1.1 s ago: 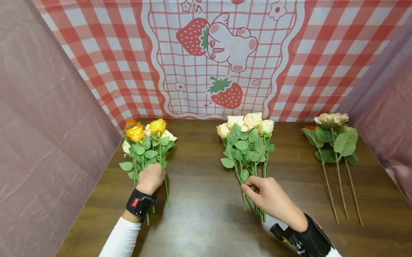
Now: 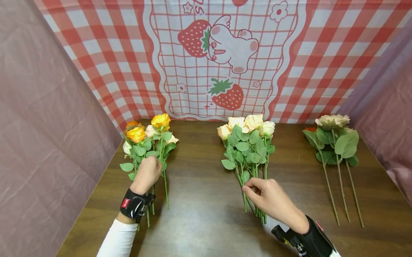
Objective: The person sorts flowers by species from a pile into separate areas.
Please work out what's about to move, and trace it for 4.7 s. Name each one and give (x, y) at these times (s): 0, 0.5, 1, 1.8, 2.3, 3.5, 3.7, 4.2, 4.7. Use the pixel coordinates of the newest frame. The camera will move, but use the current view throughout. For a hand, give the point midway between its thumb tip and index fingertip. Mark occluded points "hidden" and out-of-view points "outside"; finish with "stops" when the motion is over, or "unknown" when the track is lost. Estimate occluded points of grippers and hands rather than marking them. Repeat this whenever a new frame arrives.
yellow-orange rose: (161, 151) (190, 145) (230, 163) (255, 152) (250, 150) (242, 158) stops
left hand: (162, 167) (191, 168) (228, 194) (240, 197) (241, 199) (226, 191) (218, 181) (174, 164) (170, 178)
right hand: (246, 190) (245, 190) (238, 192) (254, 173) (254, 168) (248, 172) (249, 174) (243, 179) (248, 177)

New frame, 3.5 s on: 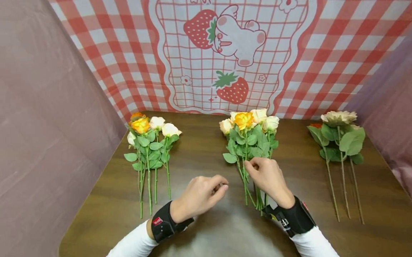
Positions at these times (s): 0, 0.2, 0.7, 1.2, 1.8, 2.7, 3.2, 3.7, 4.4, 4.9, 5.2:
large cream rose: (167, 157) (167, 157) (167, 157) (168, 155) (165, 147) (203, 138) (225, 152) (242, 149) (258, 146) (257, 149) (257, 150)
left hand: (229, 184) (221, 173) (177, 157) (173, 170) (171, 167) (204, 167) (224, 184) (232, 187) (233, 190) (232, 191) (232, 193)
right hand: (251, 167) (252, 168) (245, 173) (251, 170) (249, 172) (236, 181) (222, 195) unknown

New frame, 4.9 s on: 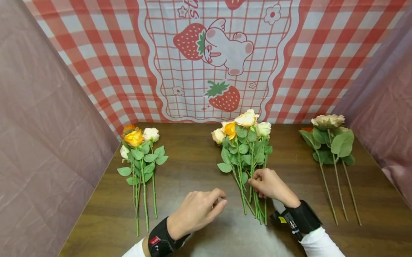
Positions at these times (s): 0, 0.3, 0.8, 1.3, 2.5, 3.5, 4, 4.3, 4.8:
yellow-orange rose: (143, 173) (143, 173) (143, 173) (143, 173) (144, 175) (150, 165) (166, 153) (185, 148) (222, 153)
left hand: (229, 200) (229, 202) (219, 192) (186, 166) (149, 195) (158, 186) (176, 181) (193, 182) (223, 188)
right hand: (254, 183) (255, 184) (256, 182) (254, 180) (253, 180) (251, 182) (245, 188) (238, 194) (227, 204)

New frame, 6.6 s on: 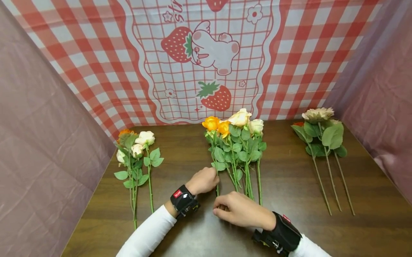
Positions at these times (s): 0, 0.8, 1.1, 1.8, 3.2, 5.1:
yellow-orange rose: (214, 156) (211, 160) (209, 161) (210, 162) (209, 165) (209, 165)
pale cream-pink rose: (149, 170) (149, 170) (149, 170) (149, 170) (148, 170) (217, 159)
left hand: (220, 180) (219, 177) (223, 178) (216, 178) (155, 192) (221, 193)

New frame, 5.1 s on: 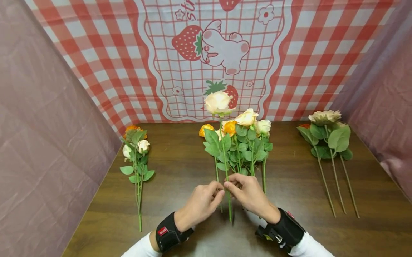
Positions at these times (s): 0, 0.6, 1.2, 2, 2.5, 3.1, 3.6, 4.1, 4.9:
small peach rose: (142, 171) (142, 171) (142, 171) (142, 171) (142, 170) (142, 171) (145, 156) (184, 150) (220, 164)
left hand: (227, 191) (216, 198) (214, 200) (146, 192) (144, 192) (146, 192) (147, 184) (185, 183) (218, 199)
right hand: (228, 183) (228, 180) (227, 175) (226, 187) (229, 193) (229, 196) (225, 193) (215, 186) (224, 184)

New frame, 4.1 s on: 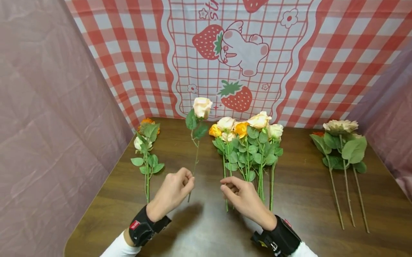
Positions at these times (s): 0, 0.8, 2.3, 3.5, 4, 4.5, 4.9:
small peach rose: (197, 146) (231, 163) stops
orange sunflower: (145, 157) (145, 157) (145, 157) (145, 154) (155, 135) (202, 137) (235, 149)
left hand: (195, 179) (226, 198) (198, 192) (150, 179) (163, 173) (201, 191) (221, 208)
right hand: (224, 185) (233, 183) (243, 180) (240, 195) (236, 195) (223, 186) (224, 190)

